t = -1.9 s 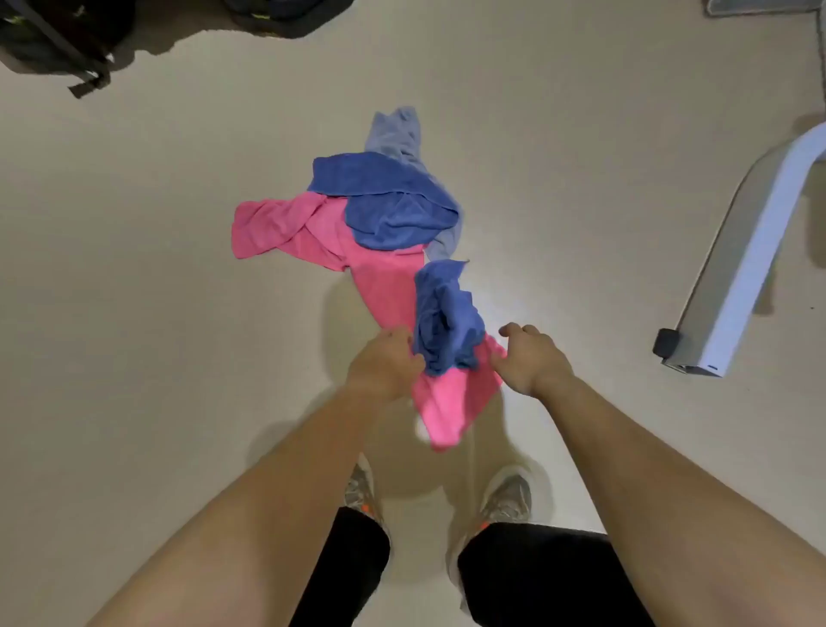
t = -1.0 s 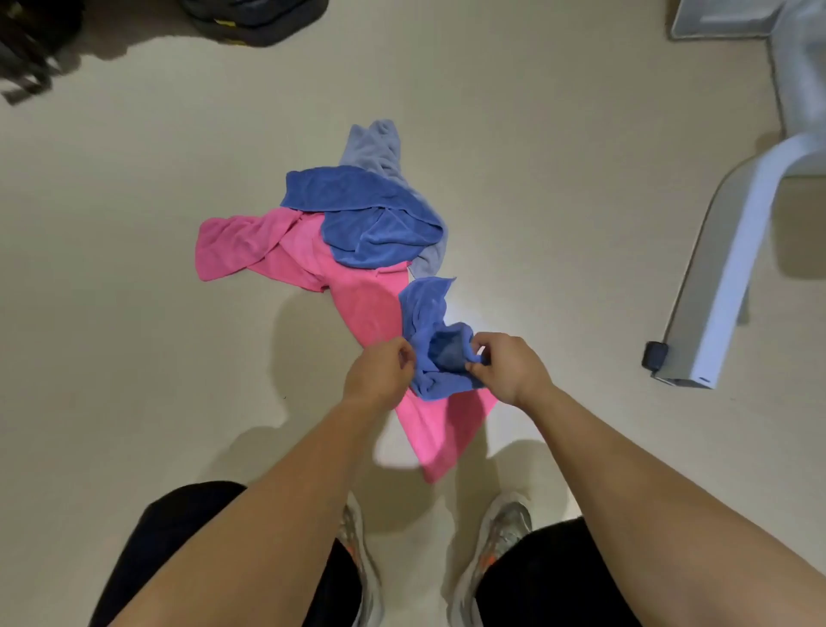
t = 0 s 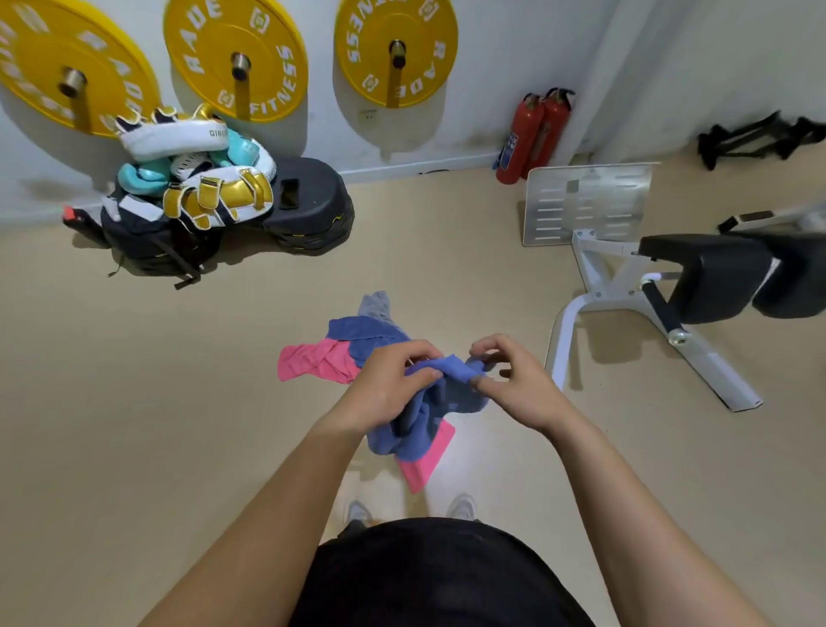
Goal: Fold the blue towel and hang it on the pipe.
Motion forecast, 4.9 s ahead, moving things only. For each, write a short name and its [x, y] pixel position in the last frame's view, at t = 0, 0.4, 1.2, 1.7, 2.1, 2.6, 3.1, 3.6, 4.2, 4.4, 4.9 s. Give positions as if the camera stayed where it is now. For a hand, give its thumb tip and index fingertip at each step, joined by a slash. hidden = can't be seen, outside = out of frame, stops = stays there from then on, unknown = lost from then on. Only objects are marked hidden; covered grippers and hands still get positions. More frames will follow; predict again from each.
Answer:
blue towel: [423, 403] [419, 380] [426, 370] [411, 405] [442, 373] [452, 349] [445, 381] [443, 415] [425, 375] [422, 391] [442, 395]
left hand: [433, 370]/[445, 372] [418, 347]/[425, 344] [373, 356]/[381, 352] [407, 359]/[409, 355] [391, 370]/[404, 364] [349, 391]/[364, 385] [393, 344]/[406, 337] [406, 354]/[419, 361] [371, 328]/[386, 333] [404, 342]/[412, 341] [440, 375]/[444, 344]
right hand: [476, 380]/[470, 358] [434, 347]/[424, 344] [514, 314]/[511, 323] [427, 356]/[431, 358] [455, 317]/[450, 321] [511, 287]/[503, 287] [472, 350]/[458, 329] [444, 363]/[447, 349] [482, 353]/[483, 358] [450, 356]/[452, 362] [457, 354]/[449, 348]

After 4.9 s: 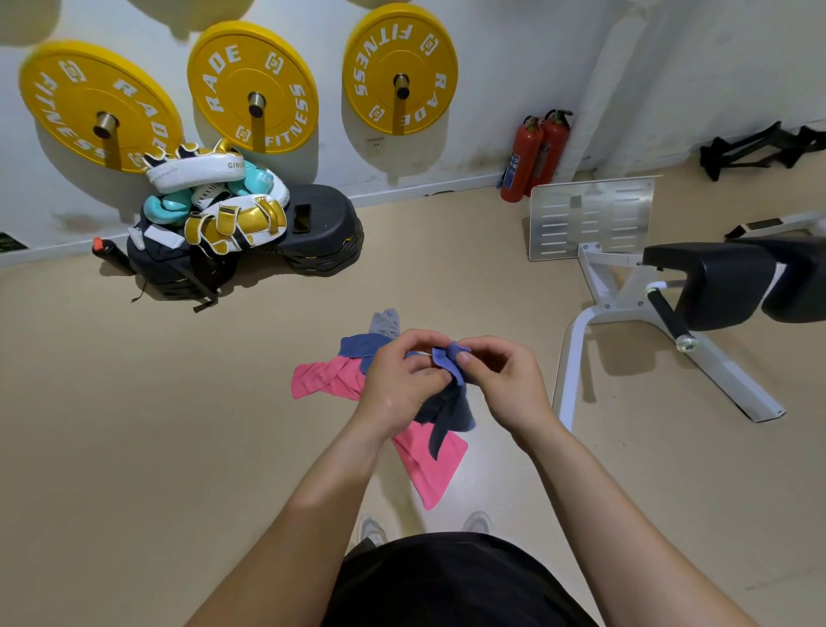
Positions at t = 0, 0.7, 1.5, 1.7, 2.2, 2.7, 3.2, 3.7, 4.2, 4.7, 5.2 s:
blue towel: [447, 396] [453, 399] [454, 374] [460, 371] [442, 363] [442, 359] [446, 357] [426, 345] [434, 378] [437, 394] [432, 378]
left hand: [443, 376]/[446, 346] [445, 347]/[438, 351] [438, 345]/[439, 340] [426, 350]/[422, 346] [348, 382]/[358, 372] [310, 363]/[328, 358] [342, 363]/[350, 356] [340, 290]/[339, 289] [383, 336]/[376, 345] [429, 368]/[440, 359] [406, 357]/[417, 350]
right hand: [460, 357]/[452, 351] [460, 352]/[446, 348] [463, 322]/[451, 327] [472, 311]/[461, 317] [501, 297]/[492, 303] [502, 301]/[495, 308] [543, 306]/[535, 309] [542, 327]/[533, 333] [500, 342]/[495, 345] [443, 373]/[440, 367] [454, 354]/[450, 348]

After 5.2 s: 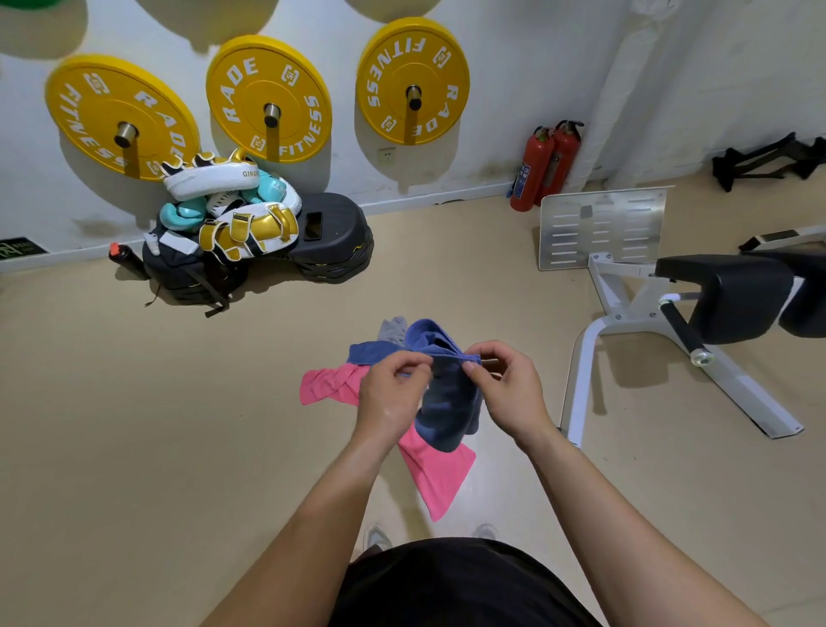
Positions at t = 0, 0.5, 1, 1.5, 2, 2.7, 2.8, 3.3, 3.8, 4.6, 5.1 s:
blue towel: [447, 390] [451, 392] [442, 398] [434, 409] [443, 396] [437, 406] [445, 401] [435, 381] [431, 388] [469, 322] [443, 364]
left hand: [421, 369]/[432, 362] [428, 360]/[421, 351] [390, 364]/[389, 356] [371, 382]/[378, 381] [386, 374]/[394, 373] [380, 389]/[394, 378] [398, 397]/[403, 378] [421, 347]/[418, 344] [432, 349]/[428, 330] [374, 350]/[378, 348] [437, 333]/[429, 324]
right hand: [468, 366]/[465, 361] [467, 361]/[460, 359] [458, 380]/[449, 380] [474, 379]/[467, 379] [474, 374]/[464, 373] [481, 373]/[473, 374] [483, 367]/[475, 368] [503, 351]/[483, 347] [444, 347]/[445, 340] [564, 247]/[560, 251] [440, 331]/[430, 288]

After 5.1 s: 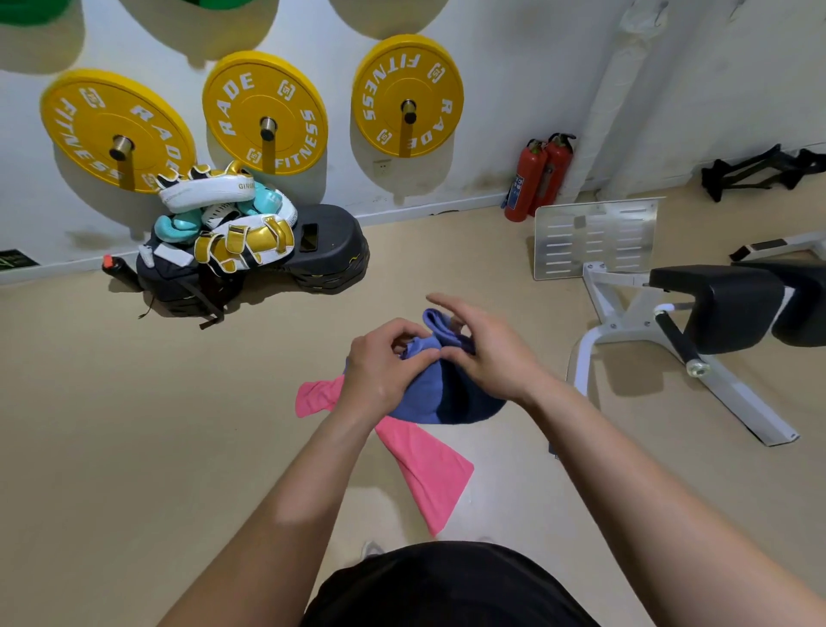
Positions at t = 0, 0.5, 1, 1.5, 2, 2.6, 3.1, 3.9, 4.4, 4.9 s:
blue towel: [443, 381] [441, 406] [454, 406] [437, 374] [433, 386] [444, 389] [443, 388] [431, 380] [418, 390] [413, 372]
left hand: [436, 351]/[428, 342] [420, 348]/[416, 348] [433, 374]/[429, 363] [353, 343]/[346, 357] [347, 329]/[345, 354] [393, 346]/[391, 363] [434, 352]/[435, 370] [411, 361]/[409, 370] [372, 351]/[370, 361] [379, 335]/[381, 348]
right hand: [439, 349]/[428, 305] [436, 362]/[433, 357] [449, 361]/[444, 353] [528, 369]/[518, 347] [504, 361]/[500, 372] [489, 351]/[487, 368] [450, 364]/[452, 357] [445, 415]/[456, 342] [442, 362]/[438, 354] [440, 332]/[451, 347]

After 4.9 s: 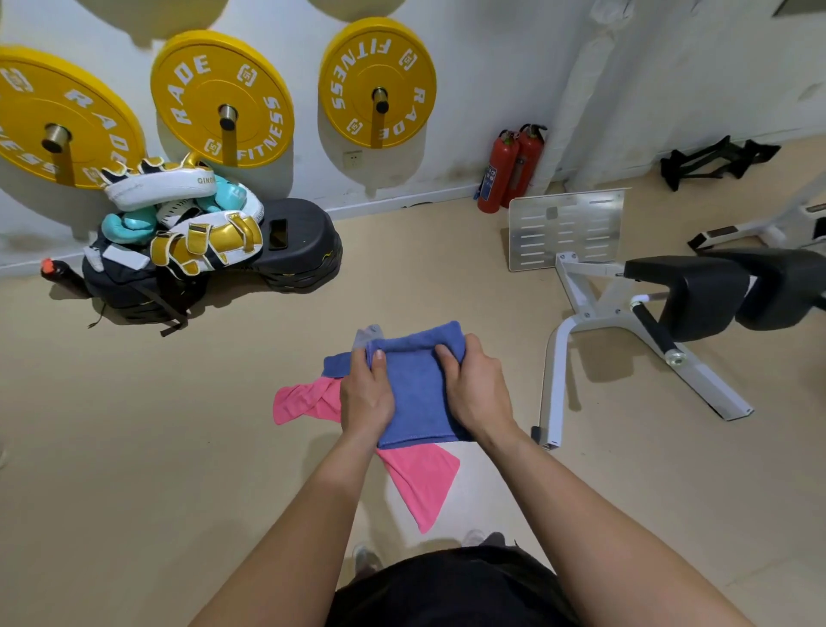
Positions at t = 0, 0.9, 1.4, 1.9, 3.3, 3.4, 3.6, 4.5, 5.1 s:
blue towel: [416, 388] [604, 122] [640, 8] outside [620, 29] [621, 27] [622, 25] [625, 23] [621, 30]
left hand: [377, 349]/[378, 362] [592, 88]/[581, 92] outside outside [613, 17]/[605, 23] [612, 17]/[606, 21] [616, 7]/[606, 9] [617, 2]/[618, 10] [627, 21]/[620, 13]
right hand: [444, 345]/[455, 359] [634, 98]/[640, 95] outside outside [641, 10]/[635, 17] [638, 2]/[636, 13] [634, 1]/[635, 11] [641, 7]/[638, 7] [631, 29]/[631, 13]

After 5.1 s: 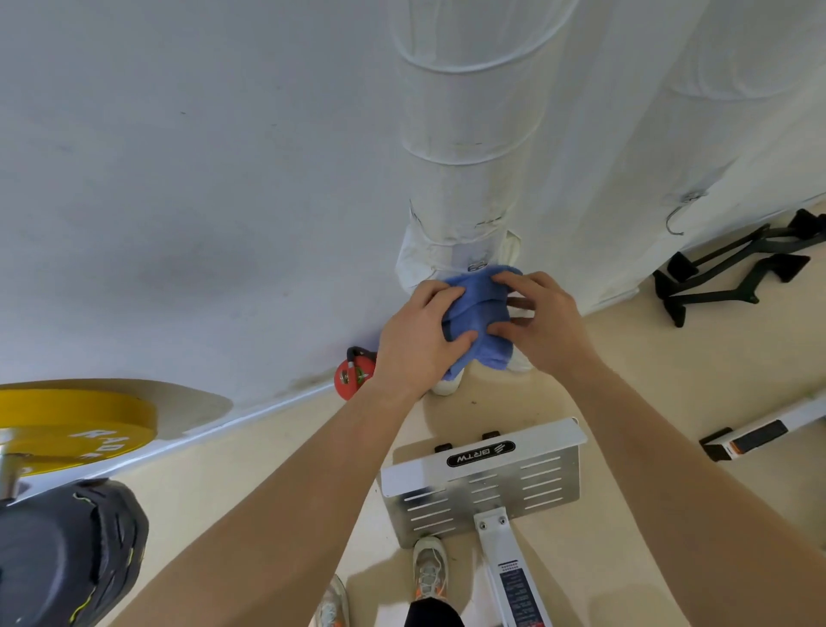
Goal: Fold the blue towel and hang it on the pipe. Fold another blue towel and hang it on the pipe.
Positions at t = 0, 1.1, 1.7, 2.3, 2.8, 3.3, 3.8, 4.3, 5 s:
left hand: [473, 330]/[460, 292] [444, 318]/[445, 304] [465, 310]/[467, 298] [445, 311]/[446, 281] [405, 348]/[399, 312] [190, 516]/[183, 470] outside outside outside
right hand: [497, 326]/[494, 279] [501, 317]/[500, 287] [491, 306]/[494, 275] [499, 303]/[509, 264] [492, 351]/[501, 320] [256, 481]/[274, 428] outside outside outside

